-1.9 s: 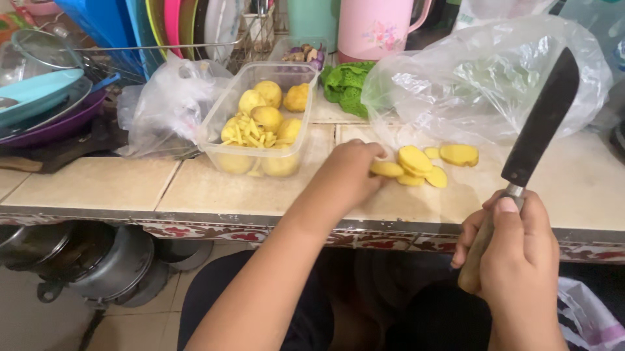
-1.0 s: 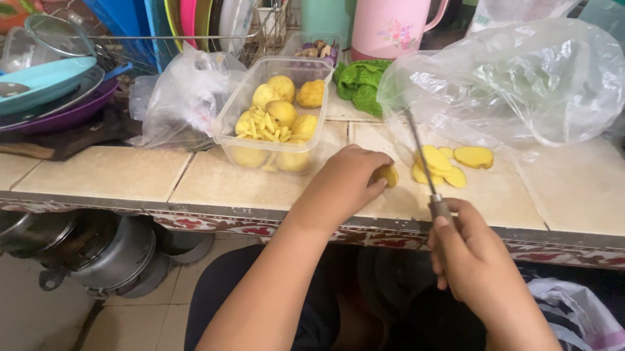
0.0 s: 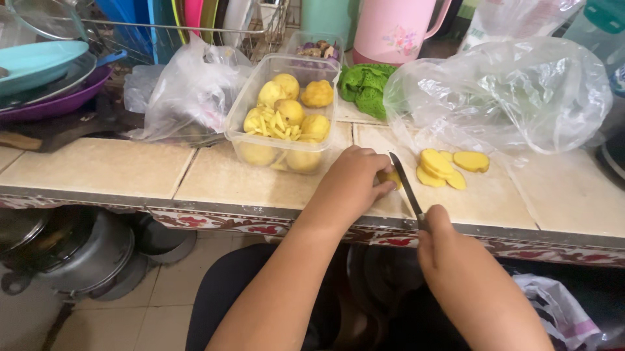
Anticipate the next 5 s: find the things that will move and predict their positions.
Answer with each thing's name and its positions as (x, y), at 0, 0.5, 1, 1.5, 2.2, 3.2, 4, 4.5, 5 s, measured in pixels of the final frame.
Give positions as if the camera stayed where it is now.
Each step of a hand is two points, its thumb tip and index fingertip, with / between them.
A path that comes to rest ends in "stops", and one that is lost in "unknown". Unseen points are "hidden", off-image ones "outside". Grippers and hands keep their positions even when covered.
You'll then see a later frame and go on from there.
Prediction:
dark-bladed knife with wooden handle: (418, 211) (411, 191) (411, 196) (411, 199) (411, 191) (407, 185) (407, 195) (409, 200) (408, 187)
right hand: (418, 234)/(435, 231) (410, 206)/(426, 209) (408, 217)/(424, 212) (410, 209)/(423, 208) (411, 208)/(426, 209) (411, 200)/(422, 201) (408, 209)/(424, 213) (412, 212)/(423, 210) (419, 196)/(420, 202)

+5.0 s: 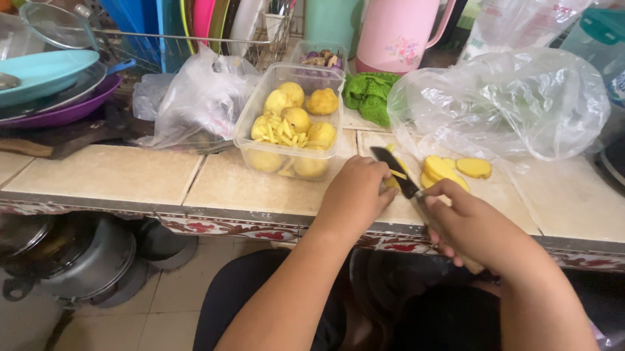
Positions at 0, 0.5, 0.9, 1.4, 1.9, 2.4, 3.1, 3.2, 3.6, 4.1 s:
dark-bladed knife with wooden handle: (411, 192) (421, 192) (412, 199) (407, 200) (405, 204) (404, 197) (460, 200) (460, 200) (476, 200) (432, 224)
yellow potato slice: (393, 181) (391, 179) (390, 180) (388, 181) (387, 182) (385, 183) (399, 177) (399, 170) (398, 145) (395, 152)
left hand: (394, 192)/(385, 180) (393, 192)/(386, 174) (390, 193)/(379, 184) (389, 194)/(379, 190) (386, 193)/(382, 191) (390, 193)/(382, 179) (393, 177)/(389, 146) (412, 176)/(404, 147) (407, 150)/(404, 137) (392, 160)/(394, 146)
right hand: (422, 201)/(423, 207) (433, 205)/(428, 194) (419, 223)/(419, 213) (413, 221)/(415, 217) (407, 217)/(413, 212) (414, 214)/(411, 210) (471, 236)/(481, 200) (473, 238)/(482, 203) (486, 238)/(491, 209) (441, 245)/(447, 223)

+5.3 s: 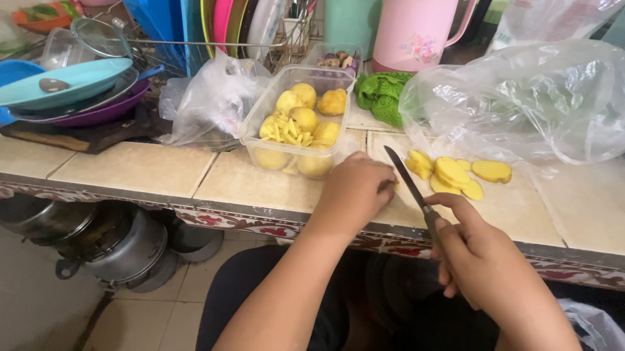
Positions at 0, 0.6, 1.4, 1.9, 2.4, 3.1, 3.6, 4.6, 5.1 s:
dark-bladed knife with wooden handle: (422, 203) (437, 185) (428, 208) (443, 208) (450, 184) (437, 209) (436, 208) (434, 208) (425, 198)
left hand: (392, 189)/(390, 182) (392, 195)/(388, 195) (395, 196)/(389, 194) (399, 194)/(394, 193) (399, 194)/(389, 196) (400, 196)/(396, 193) (401, 195)/(393, 195) stops
right hand: (436, 226)/(427, 210) (466, 218)/(451, 216) (438, 252)/(423, 233) (442, 244)/(453, 222) (450, 199)/(473, 204) (440, 223)/(458, 228) (439, 221)/(456, 227) (437, 225)/(451, 227) (429, 212)/(446, 218)

